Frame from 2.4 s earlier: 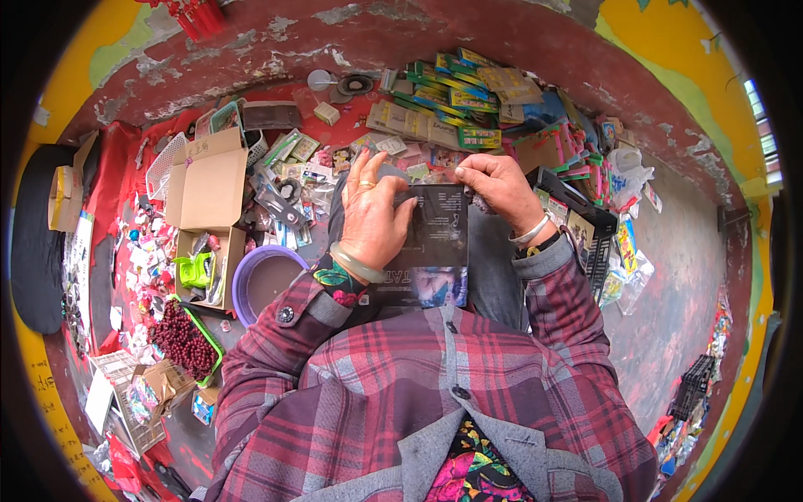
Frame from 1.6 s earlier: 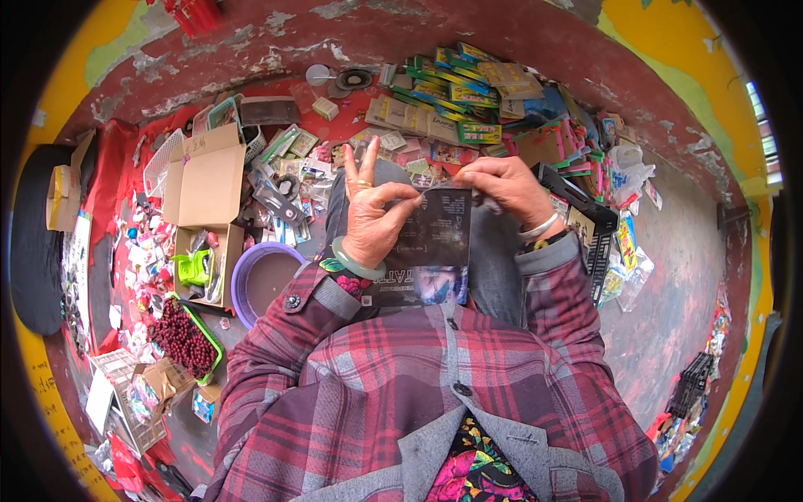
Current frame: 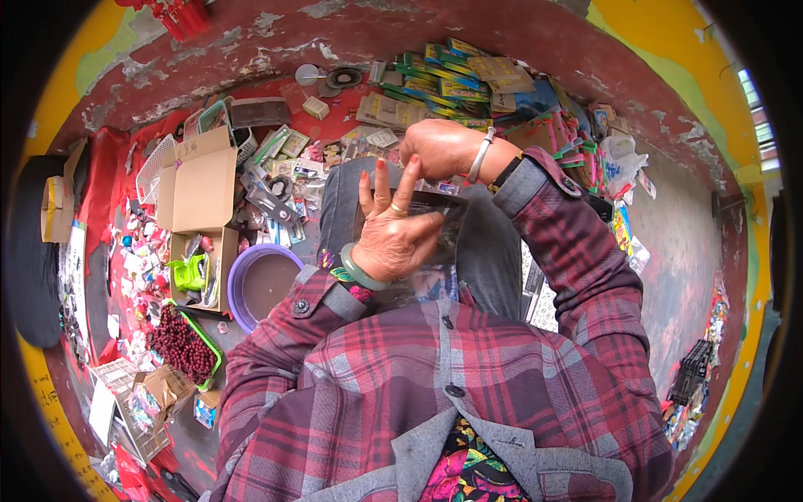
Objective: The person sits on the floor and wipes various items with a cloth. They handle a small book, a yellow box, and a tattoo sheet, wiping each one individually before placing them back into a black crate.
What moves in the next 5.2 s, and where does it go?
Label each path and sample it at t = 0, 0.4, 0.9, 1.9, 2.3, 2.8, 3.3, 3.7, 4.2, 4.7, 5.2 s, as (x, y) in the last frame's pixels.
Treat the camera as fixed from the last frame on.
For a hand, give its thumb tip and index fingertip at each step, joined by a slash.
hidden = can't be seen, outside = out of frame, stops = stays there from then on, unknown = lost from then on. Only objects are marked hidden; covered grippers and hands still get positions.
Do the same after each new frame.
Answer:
black tattoo backing card: (437, 251) (440, 238) (439, 244) (436, 246) (429, 244) (428, 245) (417, 225) (398, 184) (413, 191) (530, 183) (429, 189)
clear plastic sleeve: (434, 254) (437, 244) (436, 250) (434, 250) (427, 246) (426, 248) (412, 228) (387, 189) (362, 207) (371, 227) (351, 264)
grey wiping cloth: hidden hidden hidden hidden hidden hidden hidden (481, 186) (486, 204) (592, 228) (526, 217)
left hand: (434, 229)/(440, 218) (435, 264)/(438, 254) (434, 248)/(431, 246) (432, 231)/(425, 233) (420, 216)/(406, 215) (414, 224)/(402, 222) (382, 213)/(380, 183) (317, 192)/(328, 190) (296, 191)/(308, 199) (310, 204)/(319, 210) (281, 167)/(339, 147)
right hand: (415, 174)/(417, 166) (411, 171)/(410, 165) (441, 194)/(428, 195) (467, 178)/(469, 178) (458, 177)/(459, 181) (426, 185)/(415, 185) (440, 181)/(442, 179) (459, 163)/(456, 158) (467, 180)/(471, 182) (581, 197)/(580, 192) (510, 184)/(510, 183)

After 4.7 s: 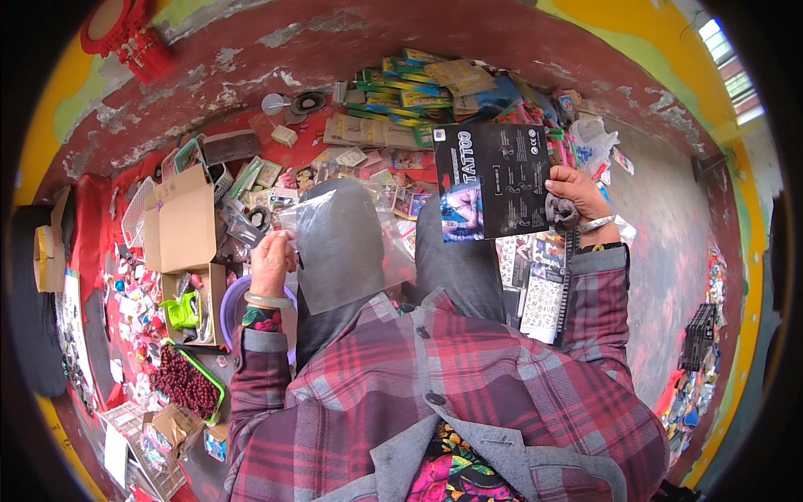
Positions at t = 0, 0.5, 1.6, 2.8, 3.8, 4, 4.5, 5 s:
black tattoo backing card: (493, 179) (388, 202) (400, 180) (327, 191) (302, 230) (305, 239) (316, 222) (314, 231)
clear plastic sleeve: (344, 246) (321, 284) hidden (360, 283) hidden hidden hidden (360, 283)
white sheet of tattoo designs: hidden hidden (370, 119) (282, 119) hidden hidden (279, 184) (282, 187)
grey wiping cloth: (562, 213) (487, 214) (279, 212) (398, 114) (300, 240) (320, 212) (287, 283) (335, 154)
left hand: (283, 231)/(293, 236) (244, 202)/(296, 175) (283, 218)/(313, 185) (242, 203)/(270, 172) (257, 248)/(277, 228) (260, 246)/(278, 224) (257, 251)/(283, 243) (267, 240)/(281, 222)
right hand: (546, 184)/(545, 180) (466, 185)/(466, 183) (297, 225)/(280, 192) (421, 131)/(414, 96) (319, 262)/(300, 246) (339, 218)/(321, 201) (306, 287)/(279, 276) (336, 163)/(330, 153)

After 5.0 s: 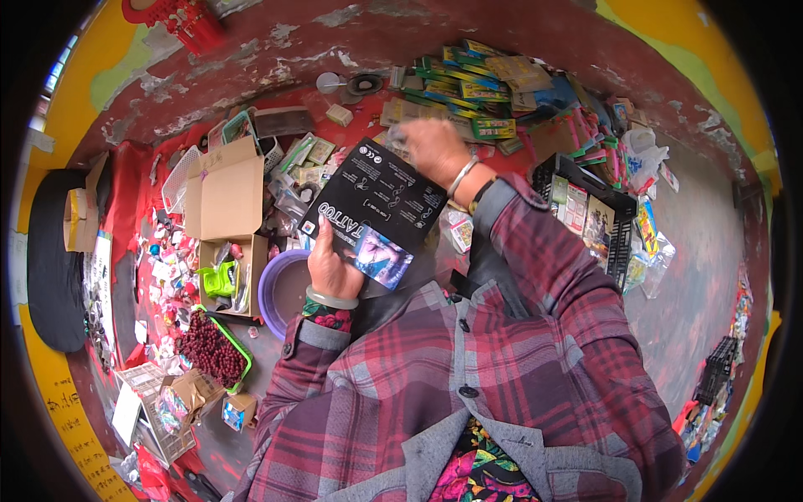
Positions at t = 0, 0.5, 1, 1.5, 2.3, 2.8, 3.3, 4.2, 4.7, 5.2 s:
black tattoo backing card: (374, 213) (370, 229) (380, 210) (382, 215) (481, 198) (489, 220) (495, 183) (479, 169) (442, 155) (434, 143)
clear plastic sleeve: (415, 270) (418, 272) (419, 274) (421, 275) (476, 292) (507, 301) (490, 282) hidden hidden hidden
white sheet of tattoo designs: (343, 166) (345, 169) (348, 172) (346, 163) (440, 230) (430, 228) (434, 194) (429, 231) (402, 200) (396, 200)
grey wiping cloth: (399, 138) (362, 159) (341, 255) (492, 162) (543, 253) (537, 254) (539, 241) (393, 204) (487, 152) (480, 178)
left hand: (324, 218)/(339, 201) (329, 222)/(344, 206) (321, 221)/(350, 210) (319, 225)/(342, 202) (435, 283)/(465, 274) (419, 284)/(453, 283) (359, 196)/(391, 180) (414, 228)/(420, 199) (377, 206)/(384, 181) (356, 208)/(367, 182)
right hand: (400, 147)/(394, 136) (373, 170)/(366, 160) (361, 265)/(342, 248) (490, 142)/(473, 145) (519, 228)/(507, 230) (497, 237)/(489, 238) (499, 217)/(491, 208) (418, 210)/(404, 186) (507, 153)/(501, 134) (492, 186)/(487, 166)

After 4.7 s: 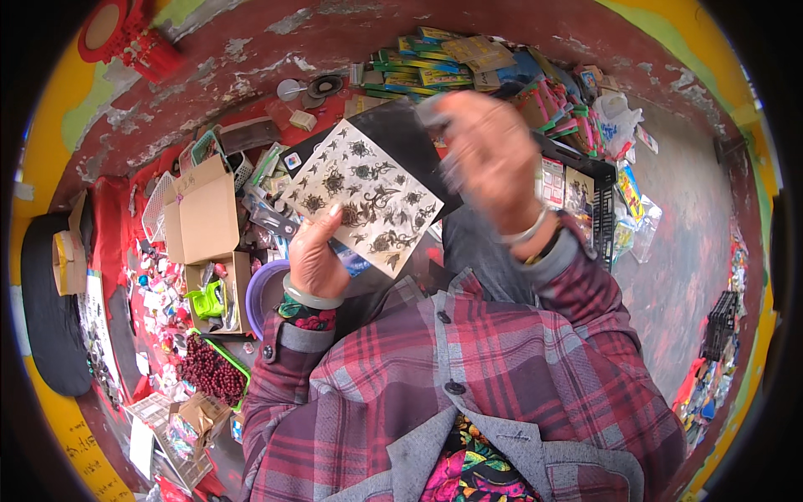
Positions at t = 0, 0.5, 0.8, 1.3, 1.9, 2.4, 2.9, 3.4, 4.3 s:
black tattoo backing card: (397, 146) (388, 135) (389, 145) (418, 160) (431, 152) (311, 126) (373, 109) (421, 119) (395, 99)
white sheet of tattoo designs: (361, 197) (356, 198) (347, 204) (383, 216) (371, 185) (288, 190) (335, 173) (374, 175) (370, 158)
grey wiping cloth: (439, 136) (440, 164) (484, 118) (417, 124) (363, 213) (504, 192) (573, 142) (498, 224) (461, 243)
left hand: (336, 208)/(342, 181) (315, 212)/(325, 184) (314, 218)/(321, 187) (351, 238)/(352, 204) (348, 211)/(368, 190) (249, 204)/(260, 178) (286, 183)/(297, 155) (329, 172)/(340, 157) (316, 160)/(325, 141)
right hand: (460, 134)/(451, 116) (454, 171)/(446, 151) (492, 126)/(486, 109) (431, 123)/(423, 112) (383, 240)/(367, 219) (509, 179)/(500, 174) (617, 123)/(603, 104) (467, 170)/(457, 170) (441, 181)/(438, 198)

